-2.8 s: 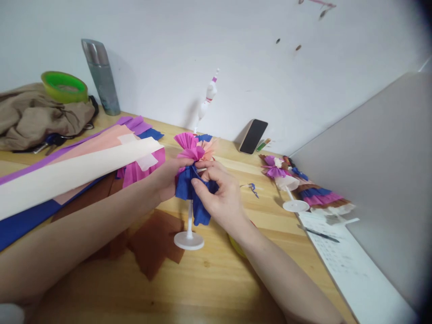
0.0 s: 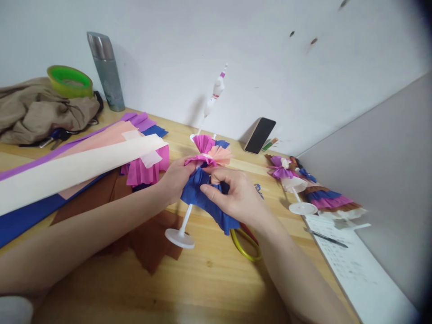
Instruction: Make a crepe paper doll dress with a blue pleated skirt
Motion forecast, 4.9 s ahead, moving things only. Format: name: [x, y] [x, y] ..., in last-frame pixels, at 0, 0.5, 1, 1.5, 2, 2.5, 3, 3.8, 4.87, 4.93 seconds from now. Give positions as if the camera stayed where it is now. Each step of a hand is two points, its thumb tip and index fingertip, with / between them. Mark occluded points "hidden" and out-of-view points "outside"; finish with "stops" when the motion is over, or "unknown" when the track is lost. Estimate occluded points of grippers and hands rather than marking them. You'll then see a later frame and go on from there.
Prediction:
white mini mannequin with pink and peach paper bodice: [202, 167] [203, 168] [201, 168] [204, 169] [206, 168] [211, 166] [211, 169] [207, 172] stops
blue pleated crepe paper skirt piece: [208, 197] [208, 193] [207, 196] [209, 198] [211, 199] [210, 189] [214, 200] [218, 202] [212, 200] [213, 200]
left hand: [200, 163]/[204, 166] [199, 164]/[205, 167] [202, 165]/[208, 166] [202, 165]/[208, 166] [203, 178]/[204, 174] [205, 163]/[207, 164] [210, 169]/[214, 167] [207, 171]/[213, 165] [206, 167]/[210, 168] [206, 169]/[209, 170]
right hand: [203, 184]/[224, 192] [202, 182]/[221, 186] [204, 185]/[223, 191] [206, 186]/[223, 190] [207, 185]/[221, 192] [216, 178]/[227, 187] [225, 186]/[234, 191] [214, 184]/[231, 191] [209, 180]/[226, 190] [206, 182]/[224, 190]

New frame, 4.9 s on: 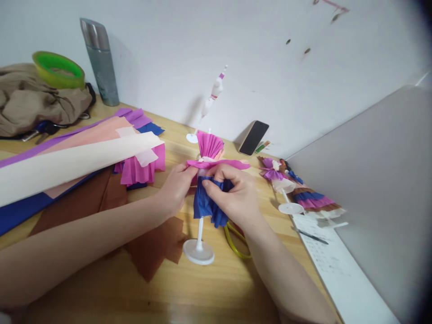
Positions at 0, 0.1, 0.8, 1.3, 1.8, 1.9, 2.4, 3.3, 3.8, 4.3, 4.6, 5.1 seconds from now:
white mini mannequin with pink and peach paper bodice: [205, 172] [204, 172] [204, 169] [204, 168] [204, 167] [205, 167] [204, 168] [206, 166] [208, 163] [210, 165] [211, 165] [214, 171]
blue pleated crepe paper skirt piece: [210, 201] [211, 201] [208, 194] [208, 191] [208, 190] [208, 191] [209, 192] [211, 192] [217, 193] [220, 195] [220, 191] [217, 195]
left hand: [203, 167]/[207, 169] [203, 169]/[207, 171] [204, 165]/[207, 166] [199, 162]/[204, 165] [201, 170]/[200, 172] [202, 170]/[202, 172] [204, 169]/[206, 167] [208, 164]/[209, 160] [210, 162]/[211, 159] unknown
right hand: [207, 181]/[224, 191] [205, 183]/[222, 191] [207, 176]/[224, 185] [210, 173]/[225, 183] [210, 174]/[224, 185] [210, 175]/[224, 185] [211, 174]/[224, 185] [215, 174]/[225, 183] [222, 178]/[225, 180] [228, 176]/[227, 180] [231, 172]/[232, 182] [223, 171]/[240, 184]

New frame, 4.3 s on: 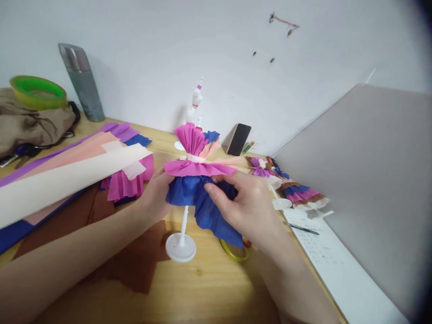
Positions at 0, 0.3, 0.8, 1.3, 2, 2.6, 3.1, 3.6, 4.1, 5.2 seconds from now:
right hand: [209, 183]/[209, 186] [213, 177]/[215, 187] [206, 177]/[223, 189] [205, 177]/[220, 188] [201, 176]/[214, 187] [204, 183]/[206, 192] [204, 185]/[200, 186] [206, 181]/[194, 172] [208, 177]/[197, 167] [210, 173]/[200, 171]

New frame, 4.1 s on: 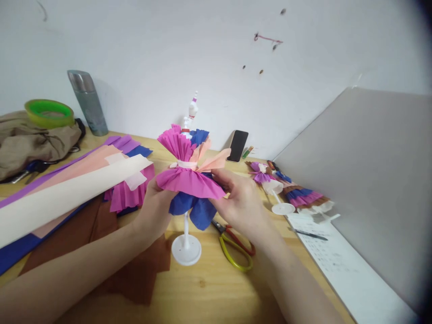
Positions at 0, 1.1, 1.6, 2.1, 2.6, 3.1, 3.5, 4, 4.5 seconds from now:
white mini mannequin with pink and peach paper bodice: [186, 183] hidden [185, 181] [183, 180] [183, 181] [180, 180] [175, 177] [182, 187] [189, 198]
blue pleated crepe paper skirt piece: [196, 208] [200, 203] [198, 208] [197, 206] [197, 200] [191, 201] [188, 196] [185, 229] [184, 230]
right hand: [204, 186]/[194, 176] [206, 182]/[197, 180] [207, 186]/[198, 180] [204, 199]/[213, 151] [212, 203]/[208, 166] [207, 226]/[199, 178] [220, 207]/[215, 173] [203, 194]/[192, 193] [202, 192]/[197, 199]

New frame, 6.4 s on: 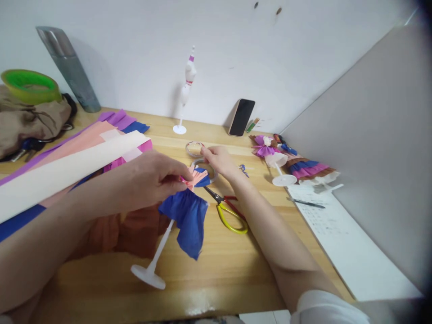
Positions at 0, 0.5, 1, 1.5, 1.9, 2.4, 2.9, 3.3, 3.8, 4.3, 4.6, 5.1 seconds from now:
left hand: [185, 185]/[194, 192] [191, 203]/[198, 210] [177, 200]/[192, 196] [176, 199]/[187, 195] [177, 197]/[186, 195] stops
right hand: [199, 150]/[204, 162] [201, 190]/[197, 191] [198, 189]/[201, 191] [195, 187]/[195, 195] [197, 185]/[199, 193] [196, 185]/[197, 195] [196, 182]/[191, 191] [196, 181]/[192, 189] [198, 179]/[194, 186] [193, 185]/[201, 194] [193, 183]/[199, 192] [189, 184]/[199, 192]

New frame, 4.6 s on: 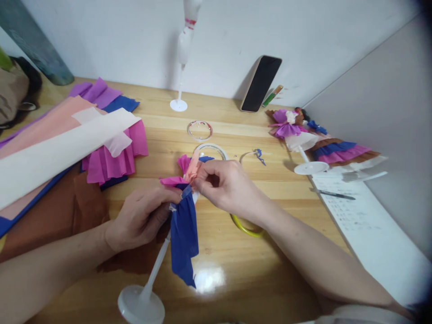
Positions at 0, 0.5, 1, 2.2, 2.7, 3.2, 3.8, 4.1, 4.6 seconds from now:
blue pleated crepe paper skirt piece: [184, 234] [181, 234] [177, 233] [178, 233] [178, 233] [185, 230] [199, 222] [201, 226] [193, 232]
left hand: [171, 207]/[182, 206] [170, 206]/[183, 204] [165, 200]/[175, 201] [165, 199]/[174, 202] [165, 201]/[175, 201] [170, 208]/[185, 204] [179, 212]/[197, 207] [180, 216]/[197, 213] [175, 206]/[186, 208]
right hand: [197, 180]/[205, 193] [191, 182]/[205, 193] [196, 179]/[205, 190] [198, 182]/[197, 191] [200, 187]/[202, 192] [199, 180]/[206, 188] [195, 178]/[201, 186] stops

